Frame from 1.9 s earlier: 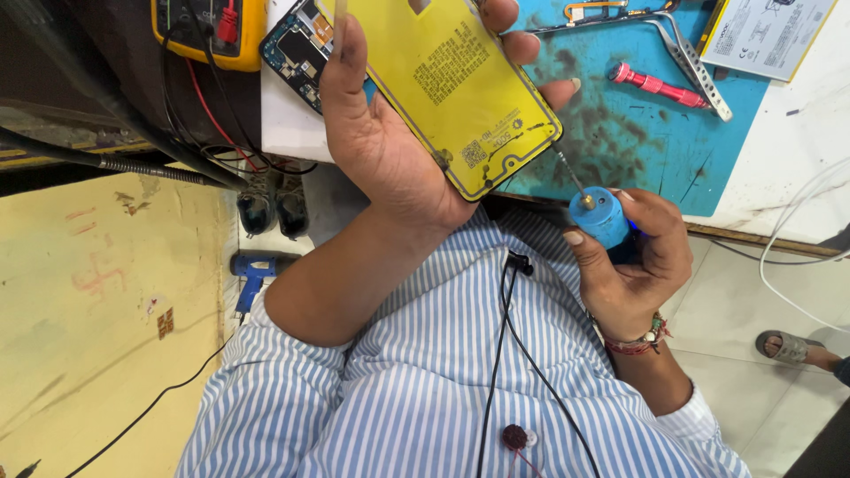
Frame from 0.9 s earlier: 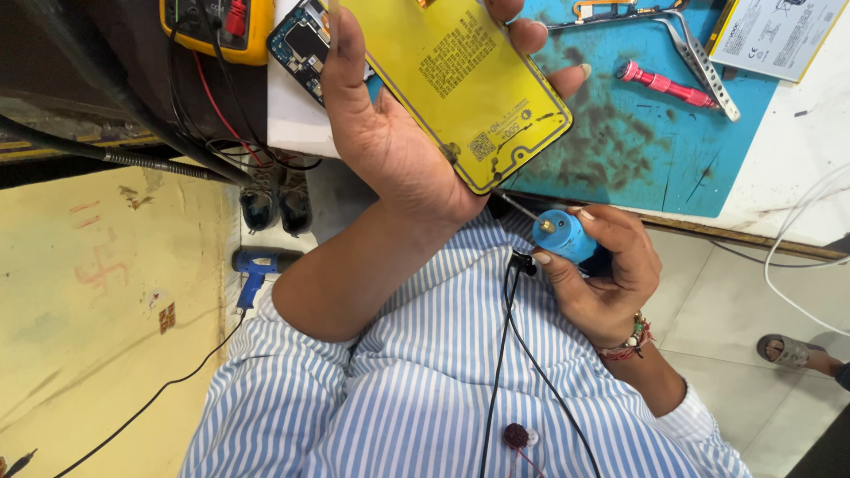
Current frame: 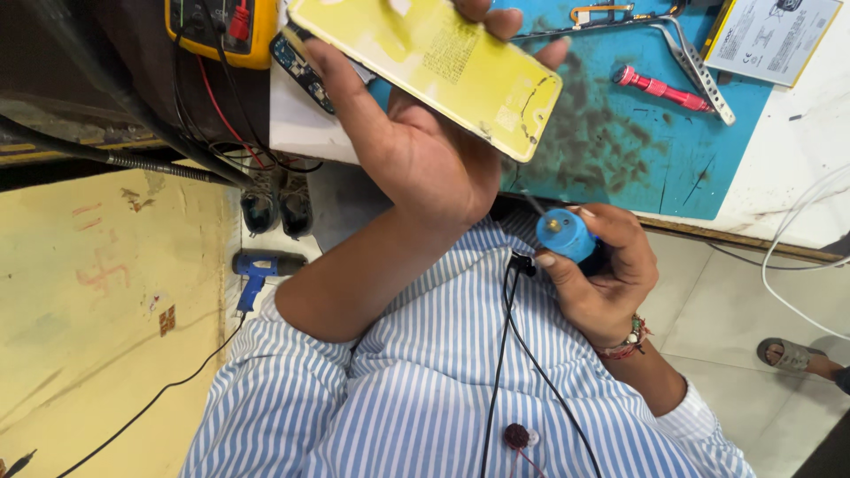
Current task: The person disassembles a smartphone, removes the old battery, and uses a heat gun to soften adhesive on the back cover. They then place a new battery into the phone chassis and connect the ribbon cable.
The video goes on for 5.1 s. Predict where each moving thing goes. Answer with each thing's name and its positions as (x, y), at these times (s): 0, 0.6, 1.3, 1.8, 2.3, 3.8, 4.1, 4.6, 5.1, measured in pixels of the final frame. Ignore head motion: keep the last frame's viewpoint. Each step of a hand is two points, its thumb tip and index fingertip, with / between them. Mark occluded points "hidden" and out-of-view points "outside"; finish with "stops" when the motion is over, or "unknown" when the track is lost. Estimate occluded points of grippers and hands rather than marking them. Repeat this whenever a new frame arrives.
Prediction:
yellow-backed phone display: (432, 64) (478, 78) (500, 97) (493, 106) (508, 119) (559, 119) (583, 112) (592, 115) (619, 109)
blue rotary glue remover tool: (567, 235) (630, 223) (633, 221) (644, 217) (638, 220) (644, 229) (645, 228) (666, 227) (710, 220)
left hand: (317, 66)/(439, 21) (435, 139)/(455, 97) (479, 182)/(461, 121) (492, 195)/(480, 140) (525, 229)/(520, 126) (549, 130)/(530, 92) (553, 110)/(547, 85) (563, 113)/(550, 99) (602, 135)/(602, 82)
right hand: (542, 254)/(581, 217) (581, 242)/(616, 208) (572, 250)/(605, 211) (590, 237)/(619, 206) (579, 244)/(609, 207) (593, 250)/(618, 216) (594, 251)/(611, 221) (596, 245)/(624, 207) (629, 232)/(689, 198)

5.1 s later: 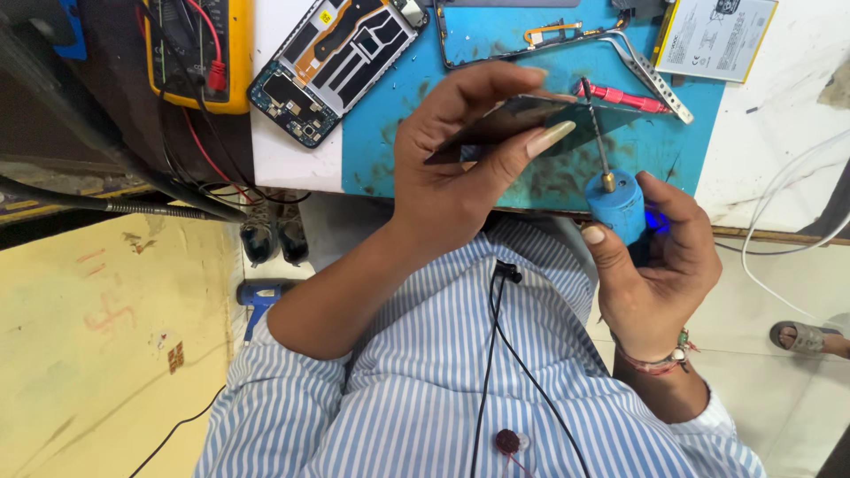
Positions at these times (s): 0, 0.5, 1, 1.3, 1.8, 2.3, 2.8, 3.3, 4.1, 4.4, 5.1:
yellow-backed phone display: hidden hidden (464, 122) (474, 100) (717, 2) outside hidden hidden hidden hidden hidden
blue rotary glue remover tool: (616, 212) (604, 220) (801, 123) (829, 96) outside stops
open phone chassis with circuit board: (337, 61) (337, 61) (337, 61) (337, 61) (337, 61) (337, 61) (353, 52) (498, 140) (523, 176) (522, 160) (518, 122)
red precision screwdriver: (624, 98) (624, 98) (624, 98) (624, 98) (624, 98) (624, 98) (584, 73) (626, 36) (677, 87) stops
curved metal tweezers: (655, 80) (655, 80) (655, 80) (655, 80) (655, 80) (655, 80) (621, 40) (710, 68) stops
left hand: (536, 140)/(525, 91) (554, 152)/(501, 73) (487, 112)/(484, 91) (454, 89)/(460, 70) (493, 162)/(438, 53) (389, 124)/(316, 53) (370, 104)/(308, 29) (493, 191)/(489, 111) (513, 218)/(509, 143) (514, 200)/(504, 128) (550, 187)/(578, 145)
right hand: (589, 226)/(642, 187) (579, 241)/(629, 198) (773, 150)/(796, 137) (790, 99)/(805, 103) (683, 89)/(704, 73) unknown

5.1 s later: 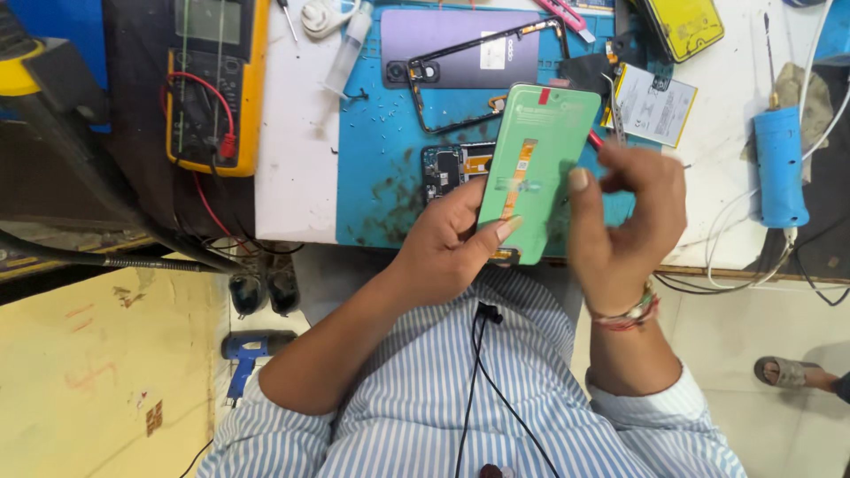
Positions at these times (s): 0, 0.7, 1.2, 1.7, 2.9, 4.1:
green-backed replacement display with black printed film: (538, 173) (532, 171) (527, 174) (510, 178) (573, 159) (594, 159)
small strip of green tape: (518, 186) (515, 199) (533, 211) (639, 125) hidden hidden
left hand: (510, 226)/(530, 191) (503, 227)/(515, 192) (494, 218)/(502, 192) (479, 206)/(502, 182) (473, 195)/(472, 188) (454, 225)/(434, 183)
right hand: (567, 173)/(593, 151) (516, 209)/(538, 199) (564, 221)/(597, 214) (580, 214)/(636, 174) (575, 203)/(556, 120) (462, 184)/(492, 178)

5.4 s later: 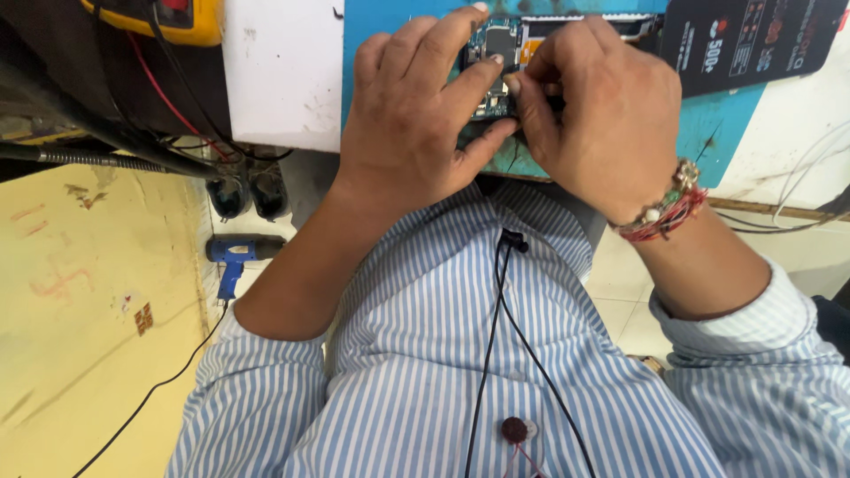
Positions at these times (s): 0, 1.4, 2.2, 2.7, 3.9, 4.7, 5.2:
open phone chassis with circuit board: (542, 46) (551, 85) (538, 63) (545, 75) (533, 75) (535, 74) (522, 73)
white phone battery with yellow edges: outside outside outside outside (576, 74) (575, 75) (555, 69)
small strip of green tape: hidden hidden hidden hidden (582, 100) (582, 101) (589, 84)
left hand: (495, 131)/(484, 67) (518, 154)/(501, 93) (495, 127)/outside (494, 132)/(481, 26) (495, 144)/(490, 35) (498, 143)/(495, 47) (502, 139)/(489, 50)
right hand: (520, 80)/(547, 76) (751, 91)/(772, 82) outside (724, 11)/outside (543, 43)/(551, 28) (537, 46)/(546, 30) (562, 36)/(585, 19)

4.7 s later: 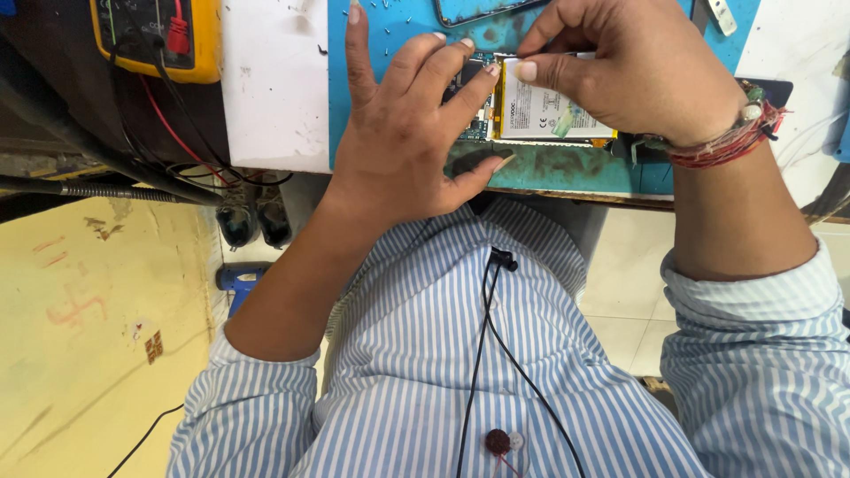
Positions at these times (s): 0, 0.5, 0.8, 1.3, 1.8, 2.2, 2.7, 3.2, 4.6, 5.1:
open phone chassis with circuit board: (518, 101) (505, 101) (530, 91) stops
white phone battery with yellow edges: (555, 101) (536, 96) (558, 88) stops
small strip of green tape: (564, 123) (569, 109) (572, 99) (572, 99) (572, 99) (572, 99) (572, 99) (572, 99) (572, 99) (584, 92)
left hand: (488, 164)/(480, 75) (491, 160)/(475, 78) (487, 164)/(479, 69) (478, 161)/(466, 98) (469, 164)/(469, 99) (471, 164)/(472, 70) (472, 158)/(475, 66) (459, 145)/(478, 66) (459, 144)/(481, 67) (467, 137)/(480, 53)
right hand: (520, 73)/(528, 58) (542, 65)/(563, 49) (536, 156)/(551, 143) (490, 200)/(524, 150) (478, 205)/(509, 137) (483, 199)/(511, 139) (507, 180)/(537, 140) (489, 193)/(526, 138) (487, 195)/(523, 141) (566, 116)/(622, 35)

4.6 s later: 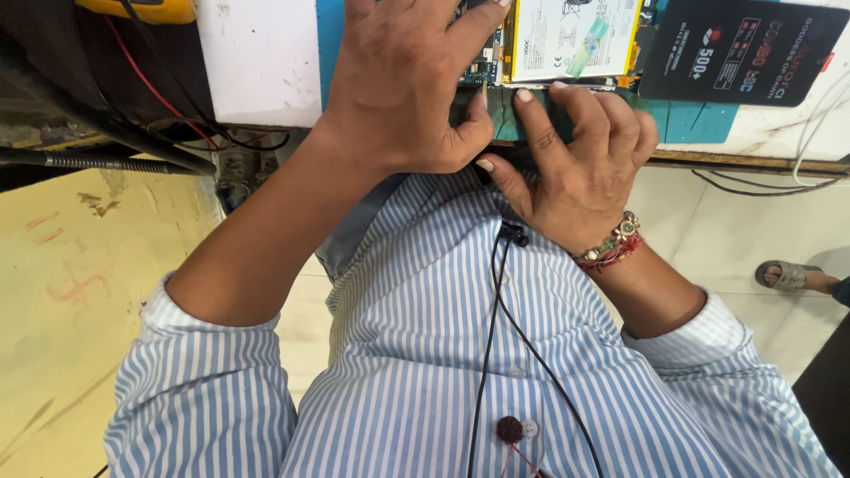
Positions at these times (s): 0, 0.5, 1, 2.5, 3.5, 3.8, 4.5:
left hand: (458, 104)/(483, 12) (467, 95)/outside (467, 94)/(477, 7) (473, 112)/(486, 13) stops
right hand: (488, 163)/(528, 102) (577, 70)/outside (592, 38)/outside (500, 169)/(539, 114) (481, 165)/(521, 87) (493, 173)/(524, 100) (495, 176)/(527, 103)

